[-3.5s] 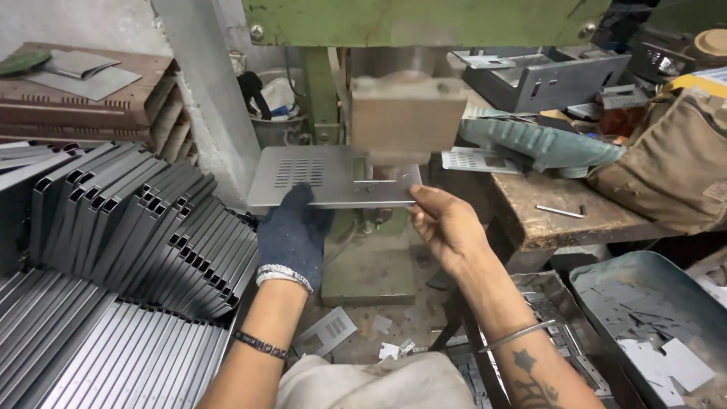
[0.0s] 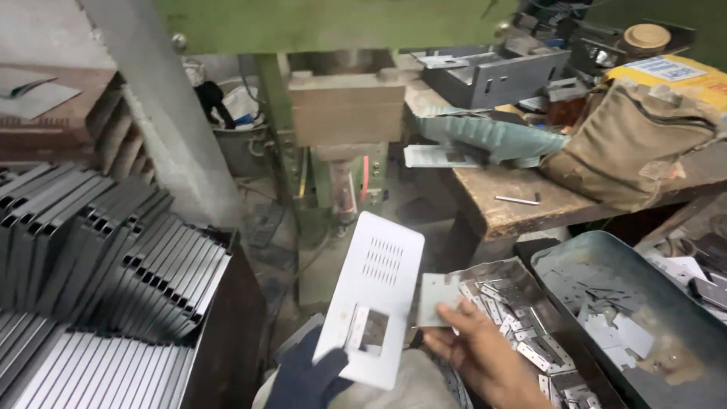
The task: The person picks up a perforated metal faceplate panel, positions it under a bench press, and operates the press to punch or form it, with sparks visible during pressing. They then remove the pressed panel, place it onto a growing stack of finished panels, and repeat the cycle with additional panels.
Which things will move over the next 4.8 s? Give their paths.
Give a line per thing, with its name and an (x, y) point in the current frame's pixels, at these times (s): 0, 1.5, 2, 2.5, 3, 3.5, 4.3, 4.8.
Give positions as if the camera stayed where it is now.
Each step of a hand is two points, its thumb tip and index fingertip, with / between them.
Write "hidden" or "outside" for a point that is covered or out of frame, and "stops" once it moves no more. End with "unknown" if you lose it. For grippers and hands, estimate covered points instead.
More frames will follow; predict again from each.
perforated metal faceplate panel: hidden (369, 281) (368, 277) (371, 274) (401, 247) (358, 200) (357, 202) (350, 191)
small square metal cover plate: (440, 300) (370, 311) (369, 306) (371, 304) (404, 275) (365, 208) (359, 204) (356, 198)
right hand: (445, 310)/(437, 293) (394, 288)/(394, 282) (395, 285)/(394, 279) (397, 283)/(396, 277) (432, 256)/(432, 251) (386, 185)/(390, 192) (386, 183)/(385, 184) (378, 186)/(380, 188)

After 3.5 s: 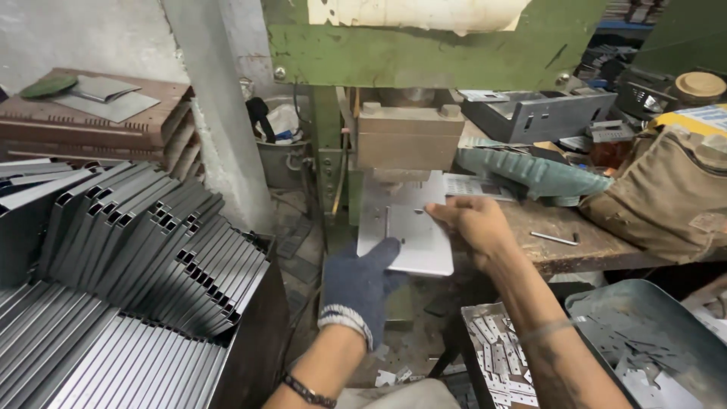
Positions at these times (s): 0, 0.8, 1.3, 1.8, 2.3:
perforated metal faceplate panel: (404, 220) (401, 222) (397, 211) (399, 218) (397, 206)
small square metal cover plate: (410, 228) (404, 225) (403, 218) (402, 219) (403, 206)
left hand: (395, 243)/(394, 238) (381, 240)/(383, 232) (371, 237)/(380, 232) (371, 231)/(377, 225) (372, 227)/(376, 219)

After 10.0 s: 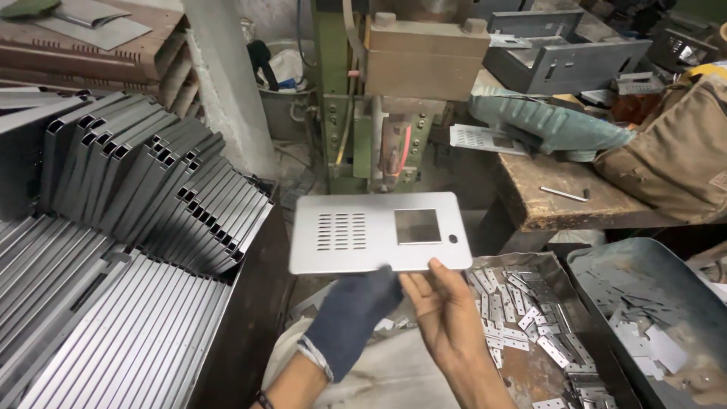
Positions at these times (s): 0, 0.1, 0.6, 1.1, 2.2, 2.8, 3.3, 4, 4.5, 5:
perforated metal faceplate panel: (381, 233) (369, 229) (363, 214) (361, 207) (356, 138) (357, 141) (361, 135) (373, 138) (378, 139) (343, 134)
small metal hinge: (419, 242) (410, 238) (409, 233) (407, 226) (398, 144) (399, 143) (400, 142) (408, 144) (413, 146) (381, 142)
left hand: (394, 276)/(399, 261) (373, 257)/(379, 237) (362, 243)/(369, 222) (358, 237)/(366, 224) (357, 146)/(351, 143) (347, 150)/(349, 151) (318, 150)/(314, 143) (333, 149)/(327, 141) (329, 154)/(327, 149) (299, 148)/(297, 137)
right hand: (436, 263)/(429, 250) (428, 266)/(422, 251) (447, 255)/(437, 246) (447, 245)/(433, 240) (433, 150)/(430, 152) (438, 150)/(430, 153) (442, 154)/(437, 156) (454, 158)/(450, 158) (456, 157)/(454, 156) (422, 155)/(422, 158)

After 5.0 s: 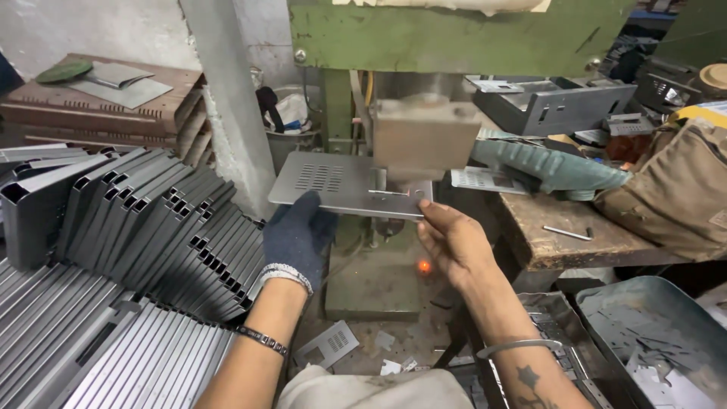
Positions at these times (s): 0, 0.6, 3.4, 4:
perforated metal faceplate panel: (352, 185) (347, 186) (447, 312) (450, 284)
small metal hinge: (389, 192) (378, 193) (427, 333) hidden
small square metal cover plate: hidden hidden (479, 316) (450, 318)
left hand: (311, 199)/(309, 188) (321, 210)/(320, 197) outside/(403, 382) (425, 332)/(428, 315)
right hand: (427, 203)/(427, 206) (535, 274)/(520, 274) (516, 305)/(511, 303) (469, 305)/(469, 306)

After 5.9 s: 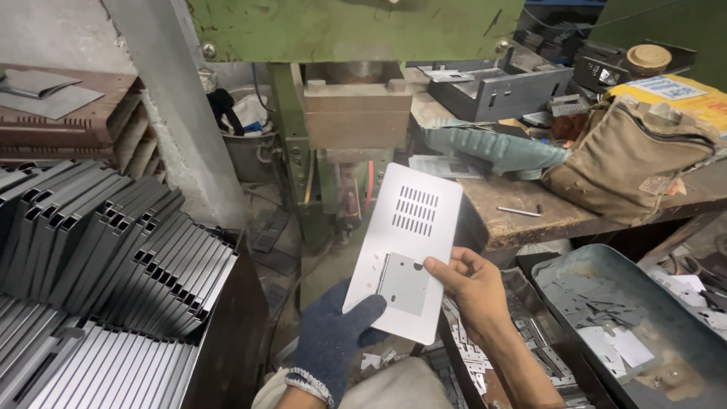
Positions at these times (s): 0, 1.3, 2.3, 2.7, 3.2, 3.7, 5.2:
perforated metal faceplate panel: (403, 252) (358, 208) (358, 204) (356, 196) (355, 188) (357, 199) hidden
small square metal cover plate: (403, 284) (364, 207) (363, 203) (361, 198) (360, 189) (364, 201) hidden
right hand: (430, 263)/(434, 253) (383, 186)/(385, 188) (388, 189)/(386, 191) (385, 198)/(391, 202) (385, 191)/(385, 191) (385, 187)/(384, 191) (627, 384)/(634, 380)

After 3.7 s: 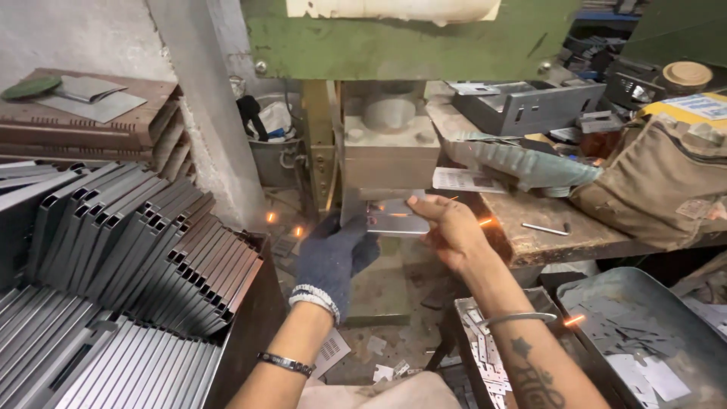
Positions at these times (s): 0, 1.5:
right hand: (415, 199)/(413, 202) outside

